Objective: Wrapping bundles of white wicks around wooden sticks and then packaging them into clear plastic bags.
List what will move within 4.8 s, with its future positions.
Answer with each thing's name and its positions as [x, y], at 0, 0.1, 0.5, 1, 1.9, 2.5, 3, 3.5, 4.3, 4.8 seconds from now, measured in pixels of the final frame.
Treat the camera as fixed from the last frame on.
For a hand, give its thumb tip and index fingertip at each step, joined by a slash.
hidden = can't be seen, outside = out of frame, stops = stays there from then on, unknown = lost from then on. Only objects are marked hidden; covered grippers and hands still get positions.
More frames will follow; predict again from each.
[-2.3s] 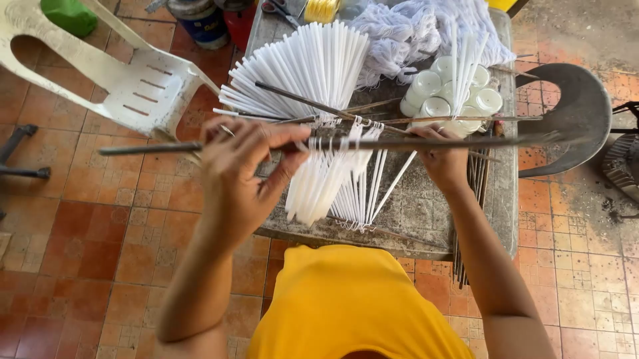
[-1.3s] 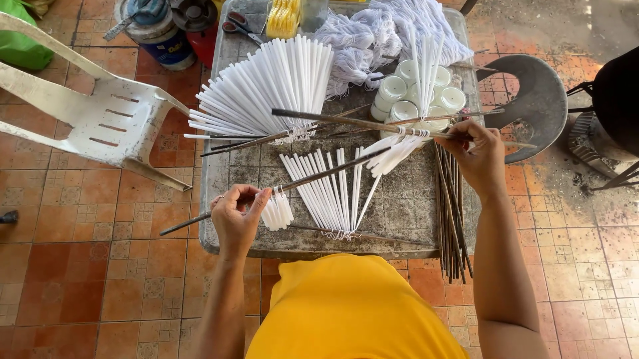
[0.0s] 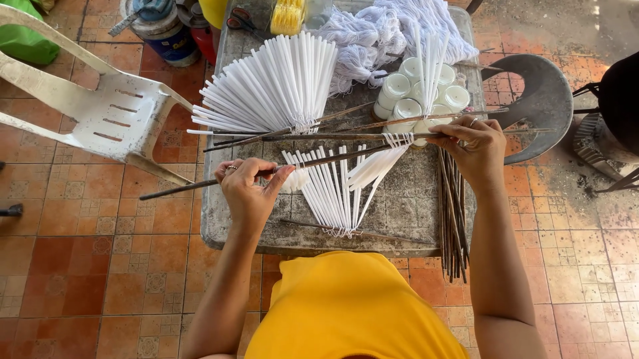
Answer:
dark wooden stick with white wicks: [275, 172] [280, 171] [351, 169] [371, 164] [357, 147] [296, 169] [225, 185] [277, 192] [281, 193] [299, 190]
wooden stick with white wicks: [384, 137] [395, 135] [404, 165] [438, 206] [455, 203] hidden hidden hidden hidden hidden
thin wooden stick with white wicks: [349, 232] [349, 232] [349, 232] [349, 232] [349, 232] [347, 232] [373, 135] [404, 147] [401, 156] [389, 161]
left hand: [293, 163]/[276, 168] [289, 164]/[275, 168] [335, 178]/[328, 179] [356, 178]/[352, 174] [347, 163]/[342, 160] [269, 190]/[262, 177] [216, 216]/[209, 195] [265, 197]/[256, 195] [273, 195]/[264, 195] [286, 195]/[275, 189]
right hand: [431, 137]/[435, 132] [432, 137]/[436, 129] [397, 163]/[397, 160] [459, 213]/[458, 204] [454, 211]/[458, 199] [357, 235]/[360, 234] [393, 150]/[392, 144] [423, 161]/[435, 163] [424, 159]/[431, 161] [415, 166]/[418, 155]

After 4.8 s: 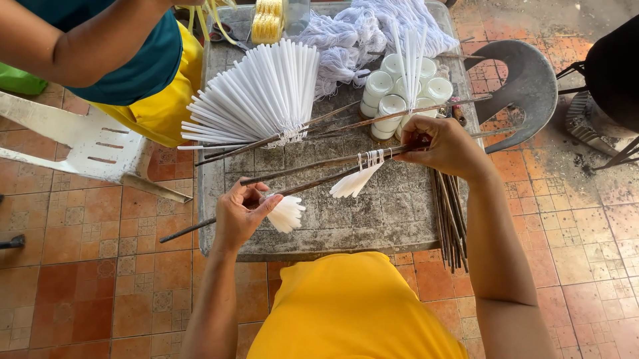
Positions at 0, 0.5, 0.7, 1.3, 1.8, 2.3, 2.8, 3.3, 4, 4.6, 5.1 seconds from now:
dark wooden stick with white wicks: [290, 191] [302, 187] [307, 178] [354, 151] [350, 160] [345, 164] [347, 164] [344, 166] [342, 166] [375, 169] [379, 157]
thin wooden stick with white wicks: [374, 156] [356, 154] [355, 130] [325, 150] [329, 169] [326, 176] [324, 178] [323, 178] [373, 173] [473, 191] [454, 174]
left hand: [277, 198]/[265, 193] [300, 194]/[286, 162] [303, 188]/[291, 159] [329, 162]/[333, 141] [324, 157]/[337, 138] [322, 163]/[335, 144] [323, 165]/[336, 147] [322, 166]/[336, 150] [330, 173]/[333, 156] [366, 175]/[368, 168] [371, 167]/[372, 161]
right hand: [401, 159]/[402, 147] [383, 154]/[385, 141] [387, 138]/[398, 109] [370, 157]/[384, 137] [356, 181]/[360, 175] [347, 175]/[350, 170] [361, 188]/[356, 181] [362, 180]/[349, 181] [443, 168]/[441, 161] [468, 215]/[474, 209] [449, 196]/[454, 184]

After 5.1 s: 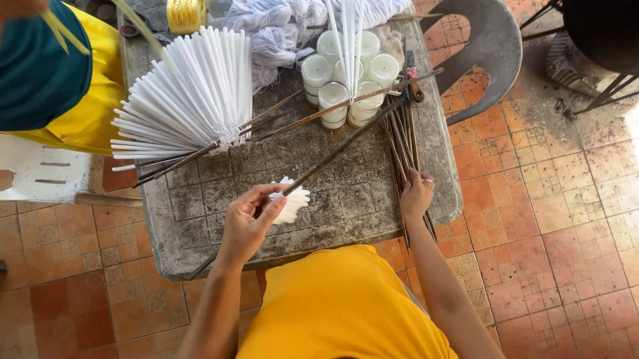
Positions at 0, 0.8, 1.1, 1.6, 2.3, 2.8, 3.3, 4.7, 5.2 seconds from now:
dark wooden stick with white wicks: [295, 186] [283, 177] [260, 189] [220, 218] [199, 238] [214, 217] [211, 220] [197, 144] [203, 145]
reddish wooden stick with white wicks: [346, 103] [350, 99] [353, 27] [293, 57] [229, 171] [189, 182] [285, 200] [306, 175] [293, 188]
left hand: [284, 202]/[287, 191] [275, 191]/[278, 181] [255, 204]/[256, 192] [212, 236]/[218, 227] [188, 257]/[196, 247] [205, 239]/[201, 235] [197, 238]/[196, 245] [212, 138]/[211, 138] [212, 151]/[213, 137]
right hand: [409, 183]/[413, 170] [362, 102]/[361, 96] [371, 36]/[370, 36] [339, 46]/[337, 43] [285, 132]/[277, 121] [261, 183]/[250, 181] [348, 201]/[341, 195] [351, 204]/[351, 198] [342, 209]/[341, 204]

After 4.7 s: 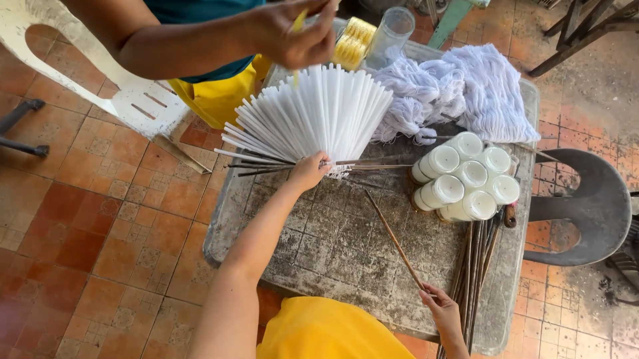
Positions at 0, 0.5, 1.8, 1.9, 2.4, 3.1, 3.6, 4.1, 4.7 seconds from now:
reddish wooden stick with white wicks: [397, 244] [379, 248] [431, 272] [445, 273] [465, 293] hidden hidden hidden hidden
bundle of bare wooden sticks: [472, 274] [472, 274] [472, 274] [476, 283] [481, 306] [486, 260] [440, 267] [492, 282] [489, 260]
left hand: [331, 167]/[328, 165] [323, 176]/[328, 164] [411, 283]/[407, 284] [426, 284]/[422, 286] [460, 304]/[454, 309] [502, 314]/[489, 304] [471, 310]/[466, 282] [482, 309]/[487, 294] [474, 290]/[468, 266]
right hand: [421, 292]/[419, 284] [409, 291]/[407, 284] [450, 307]/[490, 309] [452, 308]/[488, 308] [462, 331]/[477, 331] [425, 302]/[435, 289] [422, 288]/[433, 272] [459, 301]/[465, 289] [502, 264]/[515, 263]

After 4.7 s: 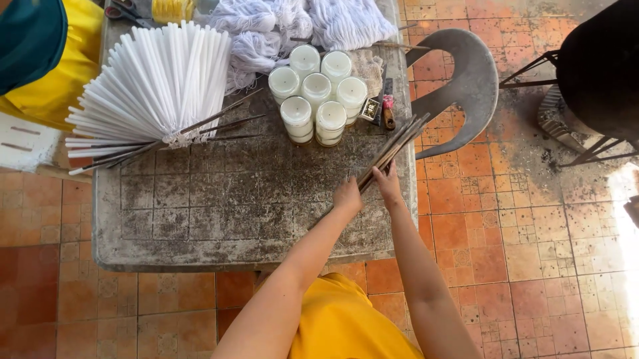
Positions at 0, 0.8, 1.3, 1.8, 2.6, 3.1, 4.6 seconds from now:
bundle of bare wooden sticks: [377, 168] [360, 169] [360, 167] [367, 165] stops
left hand: [360, 201]/[351, 180] [333, 208]/[329, 175] [255, 234]/[243, 213] [229, 225]/[234, 218] [263, 156]/[269, 150] [260, 189]/[264, 181] [249, 263]/[258, 241]
right hand: [373, 166]/[393, 161] [338, 189]/[358, 186] [311, 205]/[333, 188] [270, 188]/[282, 169] [270, 193]/[270, 192] [266, 222]/[258, 218] [273, 270]/[259, 270]

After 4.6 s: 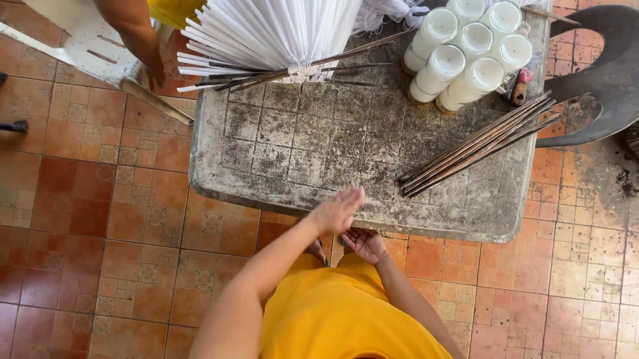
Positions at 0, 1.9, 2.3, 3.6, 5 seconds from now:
left hand: [354, 216]/[369, 195] [250, 349]/[255, 344] outside outside outside

